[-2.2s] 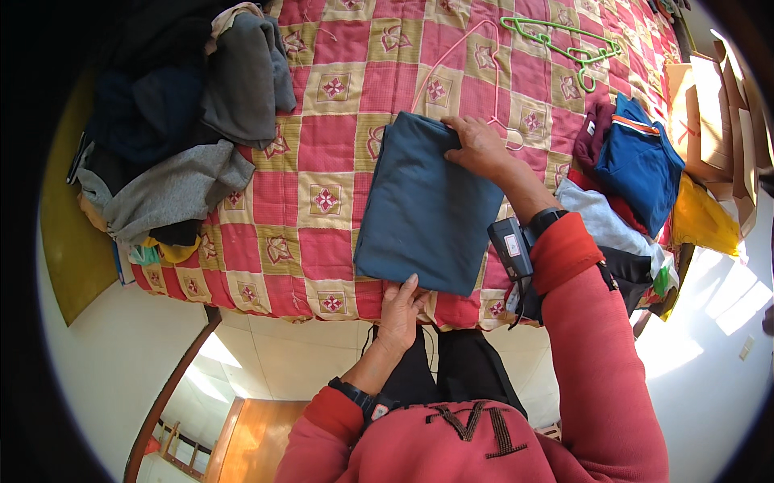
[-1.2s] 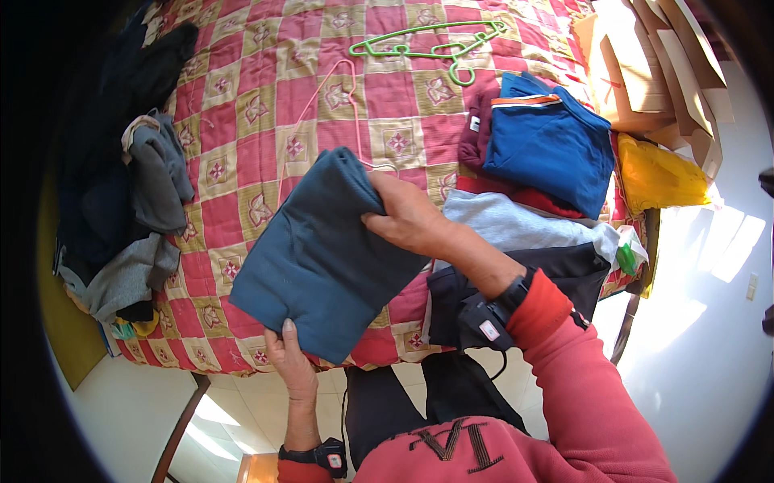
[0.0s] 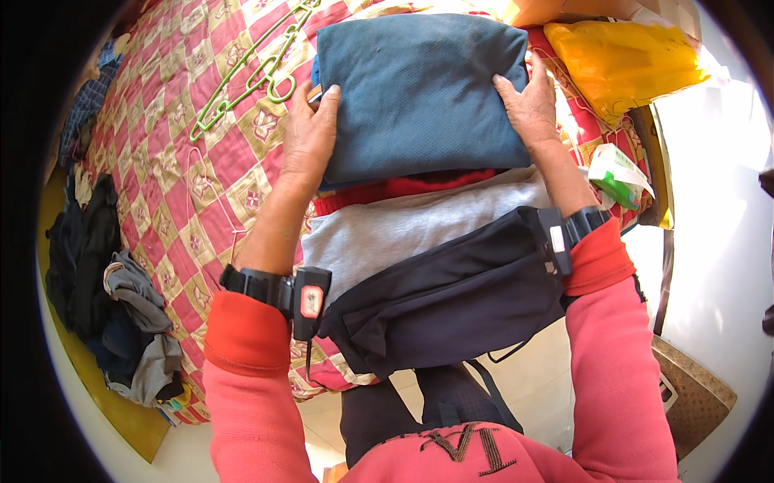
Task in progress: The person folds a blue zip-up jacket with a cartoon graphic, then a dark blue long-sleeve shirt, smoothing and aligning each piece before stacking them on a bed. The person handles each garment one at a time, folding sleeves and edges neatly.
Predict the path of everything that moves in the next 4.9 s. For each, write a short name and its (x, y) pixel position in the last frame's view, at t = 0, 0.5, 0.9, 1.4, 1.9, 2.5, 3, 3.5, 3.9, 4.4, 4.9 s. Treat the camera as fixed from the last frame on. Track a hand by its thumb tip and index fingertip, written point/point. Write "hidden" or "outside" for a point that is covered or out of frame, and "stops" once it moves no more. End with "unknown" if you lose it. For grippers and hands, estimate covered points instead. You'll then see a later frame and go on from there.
folded dark blue shirt: (423, 99) (418, 95) (415, 94) (417, 93) (404, 93) (393, 99) stops
left hand: (346, 88)/(313, 75) (410, 121)/(387, 76) (391, 96)/(377, 70) (393, 71)/(387, 65) (343, 88)/(343, 93) (377, 455)/(378, 456) (303, 392)/(277, 381) (294, 362)/(270, 342) (240, 375)/(220, 370) stops
right hand: (493, 76)/(525, 57) (431, 101)/(450, 55) (435, 103)/(452, 58) unknown

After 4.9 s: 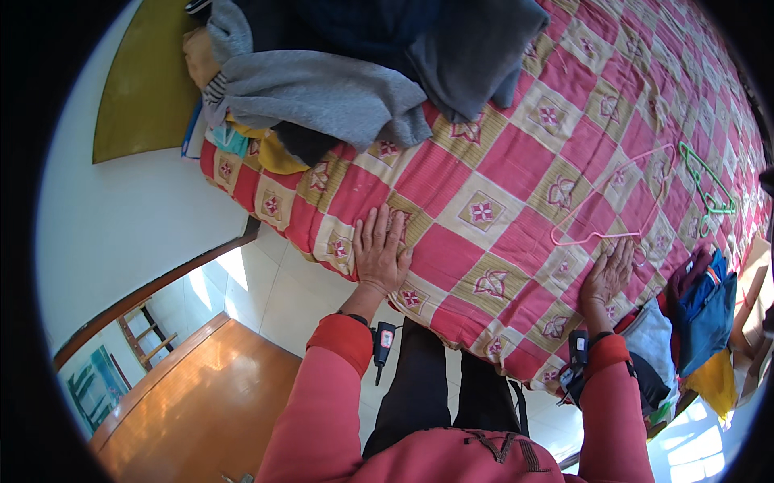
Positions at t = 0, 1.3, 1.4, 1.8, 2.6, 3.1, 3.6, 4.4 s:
left hand: (406, 246)/(396, 212) (322, 201)/(299, 177) (321, 200)/(298, 176) (328, 196)/(304, 174) (341, 217)/(316, 200) (341, 218)/(317, 199) (342, 212)/(315, 195) (296, 189)/(258, 153)
right hand: (605, 251)/(625, 236) (585, 311)/(609, 298) (585, 310)/(608, 298) (584, 305)/(607, 294) (597, 310)/(616, 299) (594, 310)/(615, 298) (593, 307)/(613, 295) (543, 298)/(559, 281)

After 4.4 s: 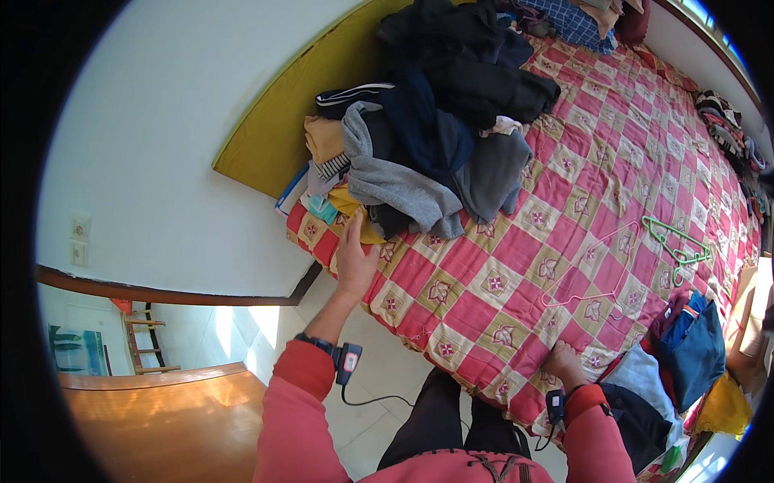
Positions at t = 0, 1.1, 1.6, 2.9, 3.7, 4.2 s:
gray sweatpants: (399, 190) (531, 325) (537, 330) (550, 435) (489, 417) (489, 427)
left hand: (377, 251)/(359, 220) (484, 418)/(503, 404) (473, 320)/(484, 284) outside/(531, 426) (413, 434)/(431, 408) (410, 464)/(432, 429)
right hand: (544, 362)/(557, 349) (542, 367)/(550, 353) (538, 367)/(546, 353) (516, 450)/(507, 409) (541, 390)/(537, 360) (505, 429)/(526, 366)

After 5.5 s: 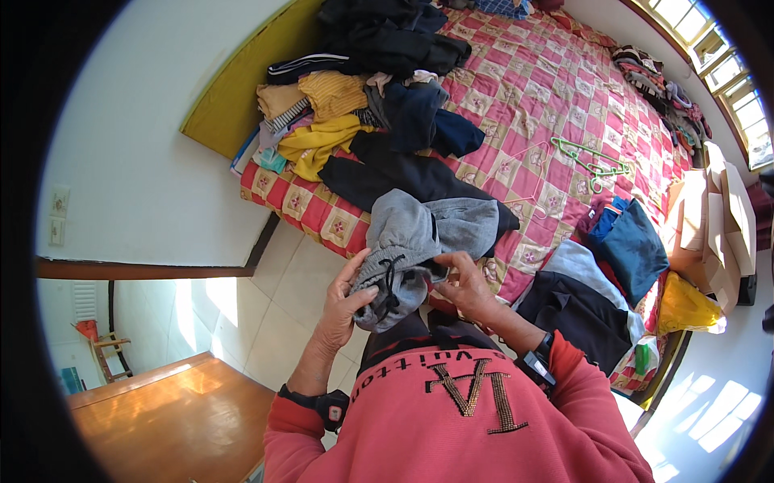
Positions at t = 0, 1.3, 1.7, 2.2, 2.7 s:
gray sweatpants: (411, 251) (478, 264) (594, 269) (544, 334) (526, 313)
navy blue garment: (429, 121) (429, 121) (429, 121) (429, 121) (411, 133)
left hand: (376, 294)/(373, 251) (500, 308)/(514, 300) (422, 235)/(425, 219) (423, 151)/(441, 129) (379, 144)/(379, 146)
right hand: (432, 297)/(433, 257) (520, 351)/(512, 298) (676, 370)/(682, 354) (622, 435)/(624, 435) (578, 399)/(588, 398)

